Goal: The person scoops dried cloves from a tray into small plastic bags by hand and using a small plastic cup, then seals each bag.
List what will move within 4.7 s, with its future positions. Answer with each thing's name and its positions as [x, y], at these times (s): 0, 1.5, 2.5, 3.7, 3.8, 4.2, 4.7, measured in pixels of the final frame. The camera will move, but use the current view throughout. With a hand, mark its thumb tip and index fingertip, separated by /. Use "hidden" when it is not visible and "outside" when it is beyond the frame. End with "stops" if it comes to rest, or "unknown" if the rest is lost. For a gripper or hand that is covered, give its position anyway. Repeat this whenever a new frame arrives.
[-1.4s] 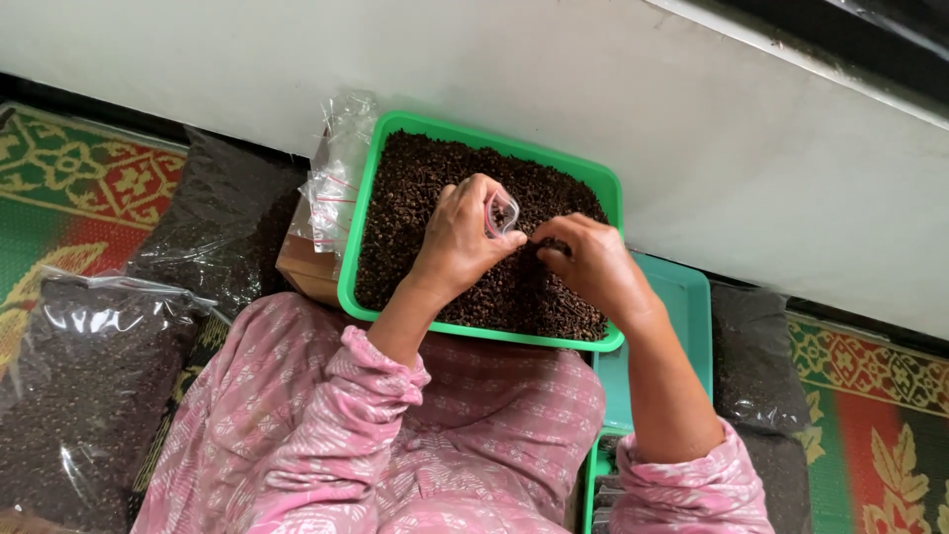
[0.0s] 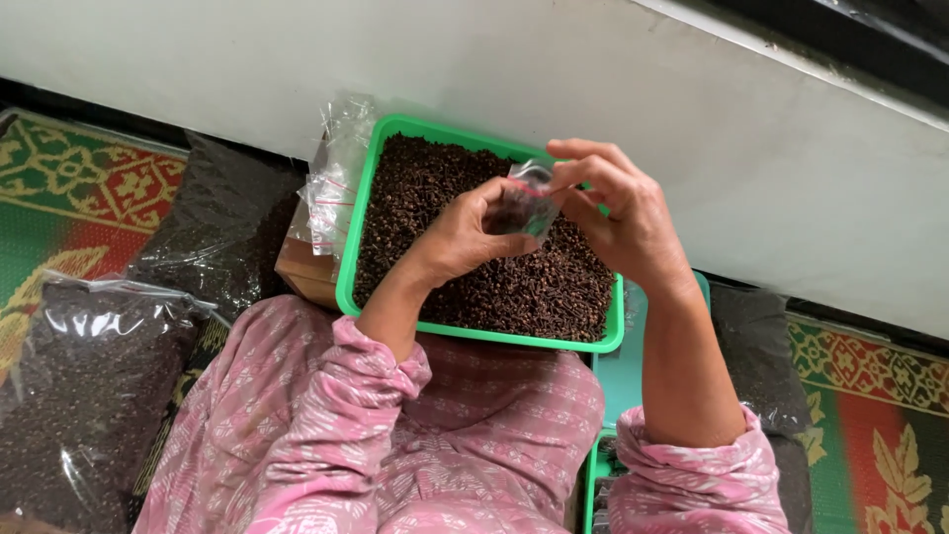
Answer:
small clear zip bag: [525, 208] [504, 221] [506, 217] [578, 251] [584, 266] [694, 312] [611, 357]
left hand: [547, 253]/[539, 200] [526, 241]/[517, 188] [530, 241]/[510, 184] [580, 279]/[577, 258] [595, 289]/[584, 266] [561, 296]/[575, 273] [546, 301]/[564, 293]
right hand: [557, 195]/[550, 188] [524, 275]/[531, 225] [531, 210]/[520, 191] [590, 260]/[596, 227] [602, 269]/[605, 255] [720, 310]/[720, 310] [627, 359]/[626, 357]

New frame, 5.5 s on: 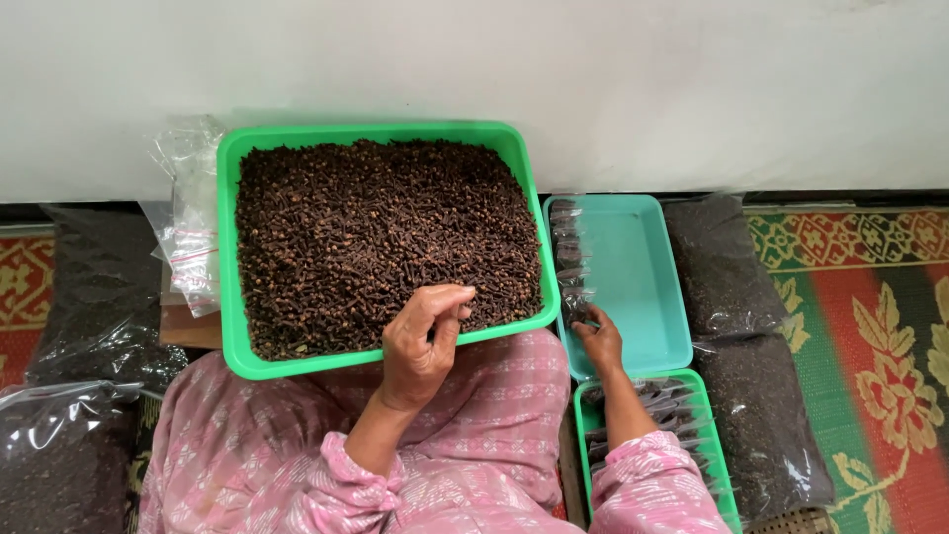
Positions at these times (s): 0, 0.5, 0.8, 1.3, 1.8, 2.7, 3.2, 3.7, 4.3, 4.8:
small clear zip bag: hidden hidden hidden hidden hidden hidden [184, 227] [256, 185] [395, 259] [416, 286]
left hand: [455, 302]/[472, 294] [460, 300]/[478, 298] [461, 299]/[481, 296] [459, 308]/[475, 303] [445, 310]/[445, 296] [192, 219]/[176, 221] [175, 217]/[175, 221] [259, 229]/[246, 191] [425, 281]/[419, 285] [377, 264]/[376, 269]
right hand: [572, 325]/[588, 306] [567, 306]/[587, 290] [567, 303]/[585, 288] [566, 312]/[593, 292] [599, 305]/[611, 283] [592, 306]/[595, 288] [596, 311]/[599, 292] [610, 275]/[624, 251] [437, 285]/[436, 288] [452, 293]/[452, 301]

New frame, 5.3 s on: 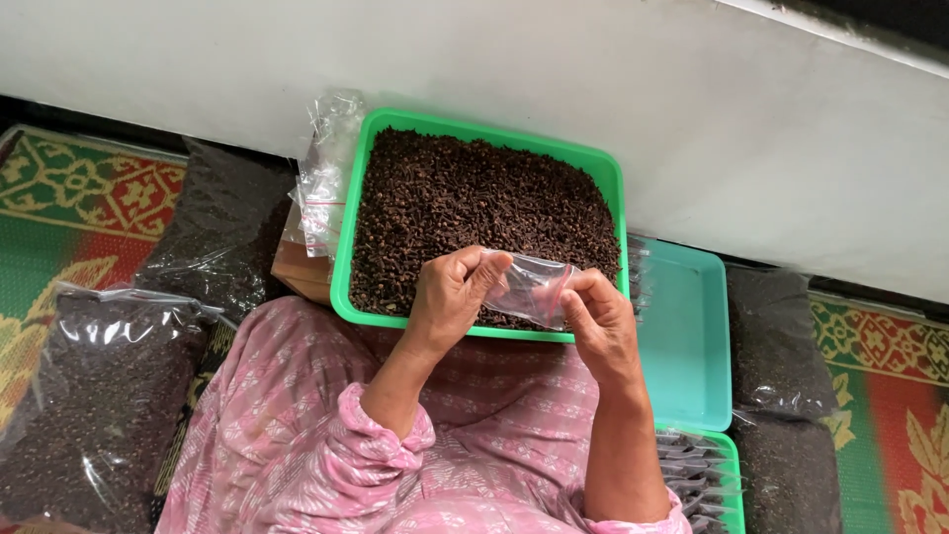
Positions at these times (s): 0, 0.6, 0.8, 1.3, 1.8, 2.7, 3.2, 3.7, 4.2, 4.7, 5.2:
small clear zip bag: [529, 288] [521, 271] [518, 269] [556, 266] [539, 279] [524, 272] [480, 248] [443, 225] [483, 205] [500, 204] [491, 193]
left hand: [510, 254]/[508, 280] [496, 249]/[499, 271] [492, 250]/[495, 271] [523, 290]/[523, 293] [495, 258]/[497, 270] [542, 280]/[528, 239] [516, 255]/[488, 236] [477, 223]/[453, 202] [504, 217]/[481, 187] [516, 221]/[495, 191] [526, 193]/[504, 176]
right hand: [558, 289]/[552, 292] [587, 287]/[557, 286] [562, 298]/[539, 290] [582, 270]/[564, 262] [566, 279]/[547, 280] [504, 296]/[517, 269] [532, 301]/[535, 236] [512, 294]/[524, 224] [523, 228]/[513, 200] [507, 209]/[491, 173] [532, 201]/[525, 174]

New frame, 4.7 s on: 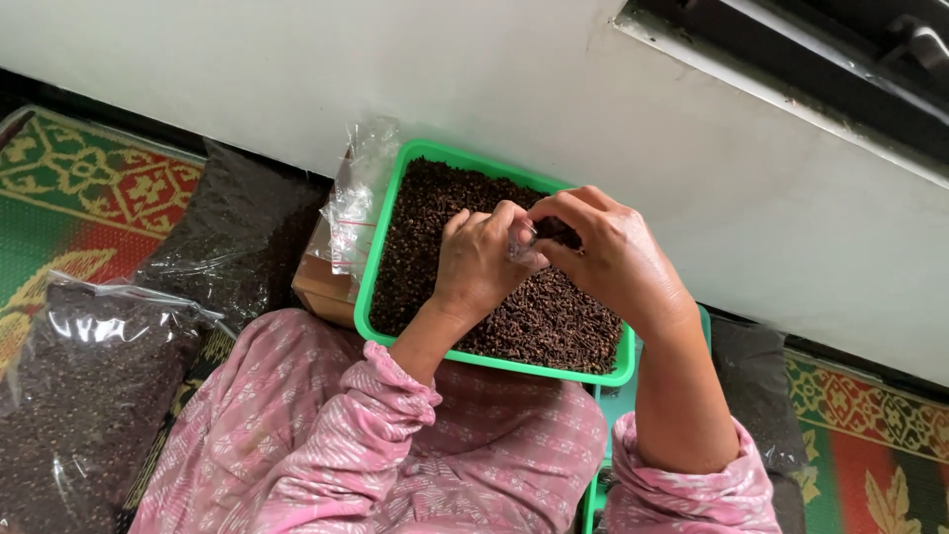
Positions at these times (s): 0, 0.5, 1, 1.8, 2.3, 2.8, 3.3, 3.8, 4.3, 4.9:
small clear zip bag: [523, 240] [525, 231] [520, 223] [530, 243] [504, 241] [511, 242] [524, 242] stops
left hand: [536, 258]/[520, 228] [559, 235]/[539, 217] [556, 236]/[525, 210] [540, 258]/[534, 220] [522, 253]/[509, 224] [532, 257]/[514, 225] [539, 260]/[519, 231] [532, 264]/[517, 232] [526, 262]/[512, 229] [534, 265]/[520, 237]
right hand: [540, 248]/[529, 213] [556, 241]/[553, 215] [500, 316]/[501, 273] [543, 252]/[529, 226] [578, 335]/[582, 278] [517, 308]/[526, 257] [557, 250]/[556, 233] [566, 238]/[553, 204] [516, 304]/[514, 265] [553, 246]/[546, 229]

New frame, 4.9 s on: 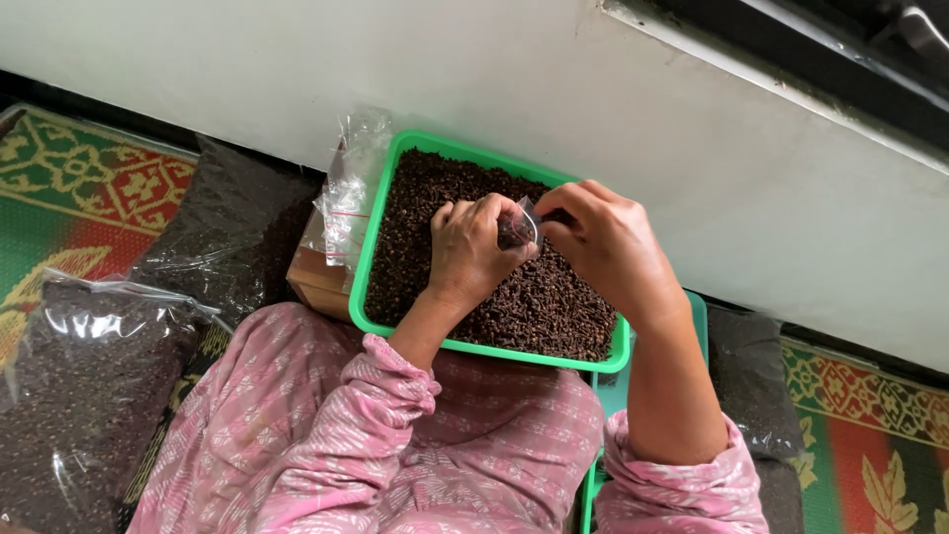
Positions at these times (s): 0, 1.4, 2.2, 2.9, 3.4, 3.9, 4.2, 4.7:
small clear zip bag: [517, 227] [563, 230] [576, 251] [573, 259] [595, 267] [587, 251] [598, 268] [693, 318]
left hand: [527, 251]/[513, 223] [539, 236]/[550, 224] [569, 279]/[578, 231] [575, 225]/[578, 236] [600, 252]/[597, 249] [574, 220]/[583, 223] [585, 246]/[595, 249] [589, 316]/[603, 295]
right hand: [545, 230]/[538, 213] [588, 255]/[592, 217] [598, 262]/[601, 253] [602, 247]/[616, 218] [607, 258]/[627, 226] [597, 281]/[595, 269] [611, 288]/[617, 260] [709, 322]/[707, 319]

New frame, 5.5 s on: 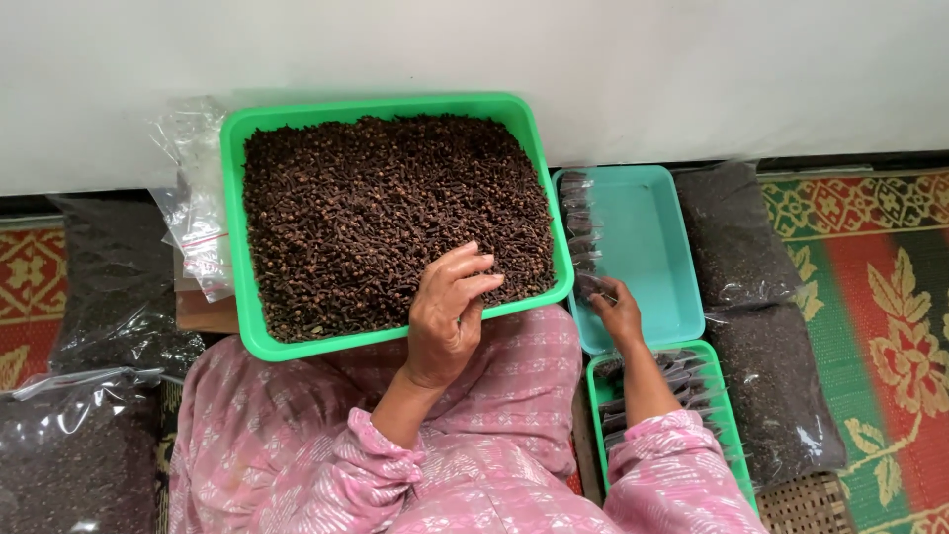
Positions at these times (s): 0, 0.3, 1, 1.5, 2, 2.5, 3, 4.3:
small clear zip bag: [593, 288] [591, 289] [577, 302] stops
small clear zip bag: hidden hidden hidden hidden [181, 229] [174, 207] [394, 255] [426, 220]
left hand: [481, 280]/[506, 281] [482, 281]/[502, 282] [436, 289]/[475, 296] [165, 282]/[152, 280] [175, 227]/[169, 211] [153, 211]/[153, 227] [389, 213]/[371, 257] [448, 259]/[434, 264]
right hand: [588, 294]/[599, 277] [588, 295]/[599, 277] [618, 266]/[638, 239] [596, 249]/[594, 231] [594, 258]/[591, 242] [619, 250]/[619, 237] [404, 301]/[409, 269] [466, 246]/[472, 239]

